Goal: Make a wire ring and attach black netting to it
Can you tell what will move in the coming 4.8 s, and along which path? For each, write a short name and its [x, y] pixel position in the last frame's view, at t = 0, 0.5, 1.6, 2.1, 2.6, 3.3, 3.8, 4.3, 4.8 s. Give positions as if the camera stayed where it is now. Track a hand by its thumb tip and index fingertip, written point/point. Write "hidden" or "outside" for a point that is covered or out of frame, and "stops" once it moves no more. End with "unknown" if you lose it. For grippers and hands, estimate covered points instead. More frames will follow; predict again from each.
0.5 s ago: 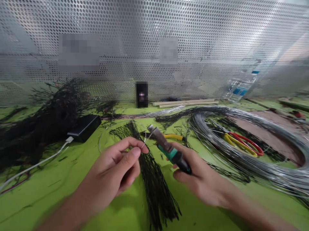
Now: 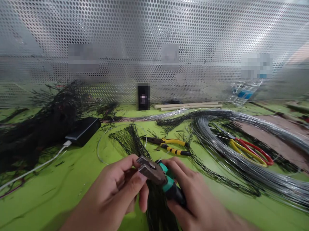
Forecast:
green-handled pliers: [164, 180] [166, 180] [178, 168] [169, 179] [167, 182] [173, 175] [170, 179] [171, 177] [176, 168]
thin silver wire length: [149, 172] [159, 162] [157, 165] [155, 172] [151, 176] [153, 169] [152, 172] [151, 171] [151, 165]
left hand: [153, 173]/[151, 180] [153, 167]/[151, 179] [152, 168]/[156, 176] [154, 171]/[150, 175] unknown
right hand: [172, 201]/[156, 172] [171, 198]/[166, 187] [177, 189]/[165, 175] [175, 206]/[156, 166] [173, 209]/[157, 181] [178, 200]/[168, 188] [175, 202]/[167, 191] [177, 201]/[166, 188] [182, 187]/[179, 186]

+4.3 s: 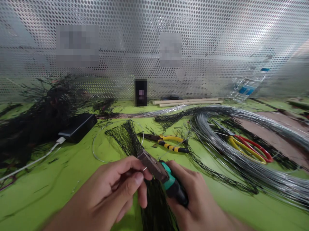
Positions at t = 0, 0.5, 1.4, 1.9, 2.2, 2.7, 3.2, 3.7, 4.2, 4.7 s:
green-handled pliers: [165, 177] [171, 167] [169, 166] [160, 179] [160, 180] [158, 180] [165, 176] [170, 167] [171, 169] [167, 164]
thin silver wire length: [146, 169] [146, 163] [147, 164] [145, 170] [145, 171] [157, 157] [158, 157] [147, 162] [148, 165] [145, 160]
left hand: [145, 169]/[151, 171] [141, 166]/[144, 176] [142, 165]/[147, 171] [143, 170]/[148, 179] [147, 178]/[146, 191] [147, 177]/[136, 205] [145, 168]/[148, 172] [142, 166]/[147, 178] [143, 168]/[147, 185] [141, 167]/[147, 179]
right hand: [172, 199]/[161, 186] [177, 185]/[174, 184] [168, 181]/[164, 181] [161, 197]/[154, 178] [160, 193]/[155, 176] [160, 201]/[152, 185] [167, 195]/[161, 187] [175, 186]/[171, 184] [172, 187]/[166, 183] [169, 179]/[176, 189]

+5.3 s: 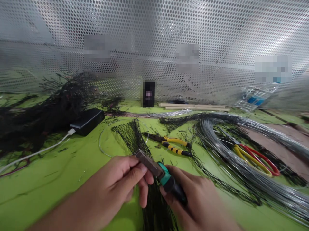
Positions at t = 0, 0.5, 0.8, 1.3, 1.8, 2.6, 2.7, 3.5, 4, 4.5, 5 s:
green-handled pliers: [164, 176] [164, 176] [165, 175] [168, 171] [172, 166] [170, 165] [169, 165] [169, 168] [167, 170] stops
thin silver wire length: [150, 164] [161, 156] [161, 155] [151, 161] [154, 158] [154, 157] [153, 157] [162, 149] [159, 152] [163, 150] [159, 153]
left hand: [152, 162]/[148, 185] [149, 162]/[145, 177] [151, 159]/[147, 182] [151, 161]/[139, 188] [151, 158]/[148, 180] [153, 161]/[153, 177] [153, 161]/[151, 177] [146, 153]/[150, 178] [153, 160]/[155, 167] [152, 160]/[155, 169] [152, 158]/[152, 169]
right hand: [165, 191]/[163, 185] [163, 196]/[161, 188] [163, 194]/[161, 186] [169, 187]/[166, 186] [174, 185]/[173, 186] [171, 179]/[182, 193] [171, 179]/[181, 193] [166, 182]/[173, 191] [166, 185]/[175, 194] [167, 191]/[170, 195] [165, 186]/[171, 193]

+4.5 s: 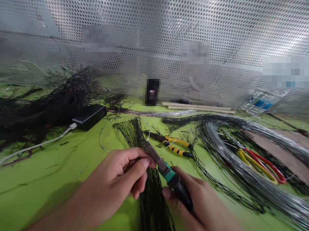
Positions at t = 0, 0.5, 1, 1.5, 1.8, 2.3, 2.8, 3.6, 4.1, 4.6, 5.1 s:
green-handled pliers: [167, 173] [166, 171] [171, 159] [199, 144] [215, 137] [182, 168] stops
thin silver wire length: [164, 150] [160, 153] [154, 153] [145, 143] [119, 107] [115, 110] [117, 123] hidden [172, 174] [172, 177] [84, 130]
left hand: [152, 159]/[155, 168] [152, 157]/[151, 168] [151, 152]/[148, 160] [139, 139]/[137, 146] [117, 122]/[118, 125] [109, 123]/[108, 128] [108, 131]/[106, 136] [130, 141]/[134, 118] [148, 170]/[159, 171] [148, 166]/[162, 170] [116, 145]/[116, 145]
right hand: [166, 191]/[169, 195] [164, 186]/[170, 193] [168, 170]/[171, 178] [190, 142]/[188, 145] [202, 135]/[200, 143] [187, 146]/[192, 141] [188, 130]/[186, 114] [186, 154]/[180, 155] [175, 171]/[175, 180] [173, 173]/[169, 180] [162, 167]/[159, 171]

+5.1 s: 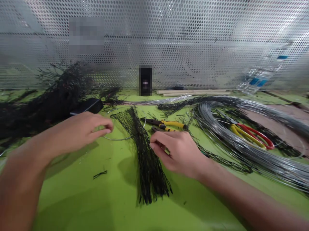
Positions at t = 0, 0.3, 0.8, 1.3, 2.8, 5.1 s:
thin silver wire length: [77, 114] [32, 149] outside stops
silver wire ring: [122, 129] [122, 129] [122, 129] [122, 128] [148, 98] [118, 120]
black netting piece: [147, 157] [147, 157] [147, 157] [147, 157] [147, 157] [146, 163]
left hand: [113, 132]/[114, 133] [104, 140]/[105, 140] [112, 122]/[122, 115] [109, 122]/[107, 118] [99, 121]/[96, 117] [146, 142]/[136, 115]
right hand: [156, 144]/[154, 149] [164, 142]/[163, 146] [161, 143]/[166, 151] [142, 117]/[146, 114] [167, 82]/[168, 82] [151, 100]/[152, 108]

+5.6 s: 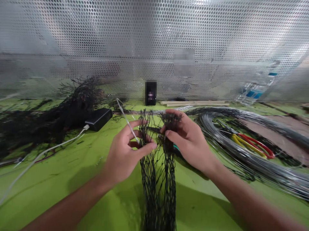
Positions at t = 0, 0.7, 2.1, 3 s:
silver wire ring: [128, 123] [114, 123] [88, 126] [150, 126]
black netting piece: [158, 167] [183, 178] [179, 183] [177, 184]
left hand: [157, 143]/[145, 122] [156, 144]/[150, 123] [149, 137]/[154, 135] [148, 132]/[145, 138]
right hand: [164, 133]/[164, 113] [167, 132]/[163, 127] [155, 136]/[155, 139] [156, 143]/[159, 147]

